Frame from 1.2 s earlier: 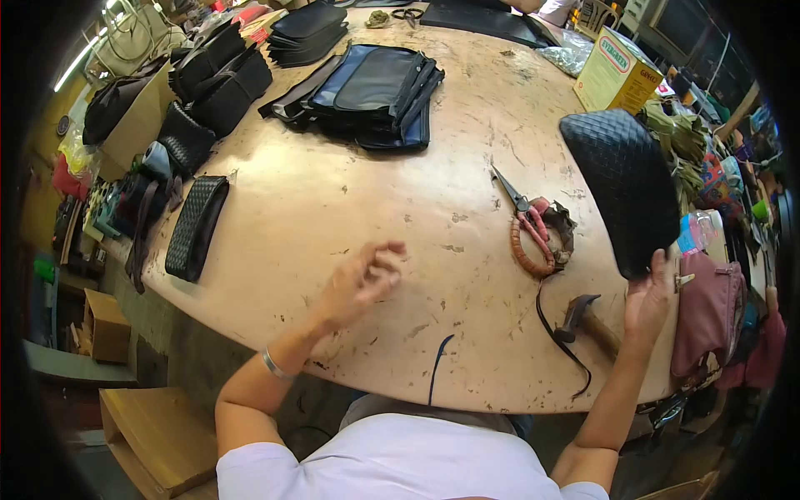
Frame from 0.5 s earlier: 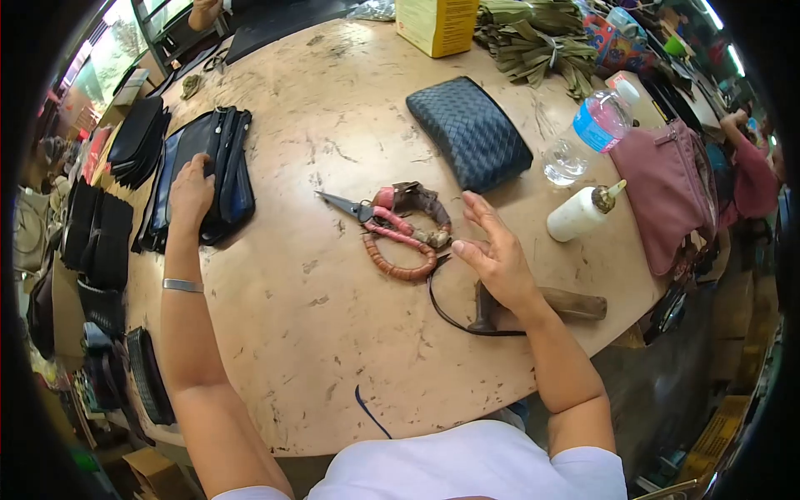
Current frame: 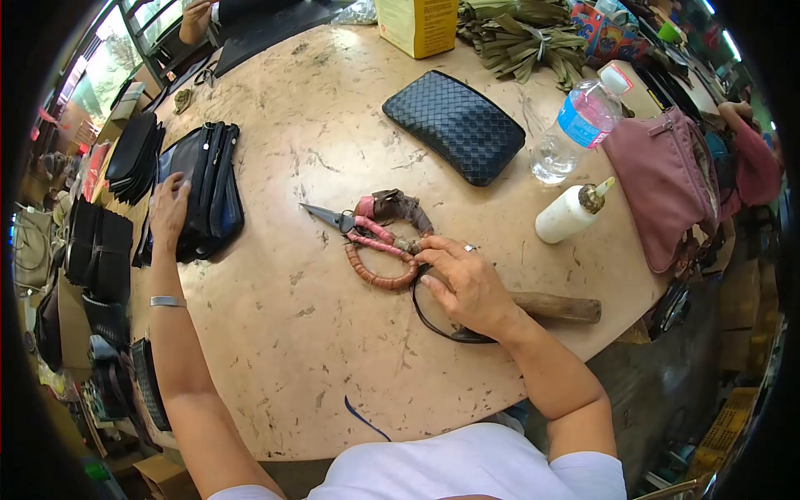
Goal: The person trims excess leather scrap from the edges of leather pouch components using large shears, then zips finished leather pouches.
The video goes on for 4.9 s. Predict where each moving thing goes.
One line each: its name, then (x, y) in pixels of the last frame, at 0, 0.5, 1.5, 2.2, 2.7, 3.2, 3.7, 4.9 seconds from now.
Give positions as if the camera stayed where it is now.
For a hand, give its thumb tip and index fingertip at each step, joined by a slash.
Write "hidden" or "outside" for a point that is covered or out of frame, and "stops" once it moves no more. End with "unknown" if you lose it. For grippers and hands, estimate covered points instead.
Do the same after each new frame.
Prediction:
smooth black leather zip pouch: (185, 169) (194, 177) (337, 297) (325, 308) (322, 312) (333, 337) (327, 363) (324, 366)
left hand: (183, 182)/(178, 176) (171, 196)/(175, 200) (362, 367)/(350, 346) (336, 371)/(331, 359) (328, 375)/(323, 363) (329, 388)/(321, 372) (319, 295)/(312, 281) (292, 275)/(295, 274)
right hand: (429, 280)/(425, 258) (426, 280)/(418, 260) (419, 286)/(410, 263) (410, 280)/(407, 272) (419, 259)/(424, 249) (369, 345)/(359, 330) (359, 337)/(345, 330) (365, 424)/(351, 413)

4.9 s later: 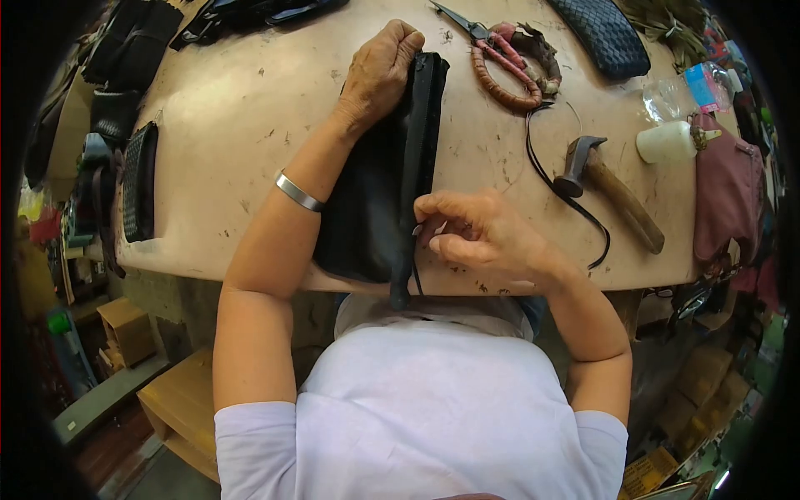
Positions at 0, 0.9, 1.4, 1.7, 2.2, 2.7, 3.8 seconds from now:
smooth black leather zip pouch: (379, 175) (384, 166) (376, 188) (385, 187) (384, 190) (176, 154) (374, 201)
large shears with wrapped handles: (502, 56) (502, 56) (502, 56) (502, 56) (502, 56) (502, 56) (547, 184)
left hand: (422, 37)/(413, 45) (338, 72)/(329, 74) (359, 129)/(349, 84) (351, 149)/(345, 99) (349, 135)/(354, 116) (166, 83)/(197, 63) (445, 163)/(432, 148)
right hand: (440, 239)/(423, 221) (421, 278)/(419, 266) (403, 307)/(384, 292) (419, 305)/(408, 296) (419, 302)/(405, 292) (467, 225)/(459, 199) (545, 189)/(538, 197)

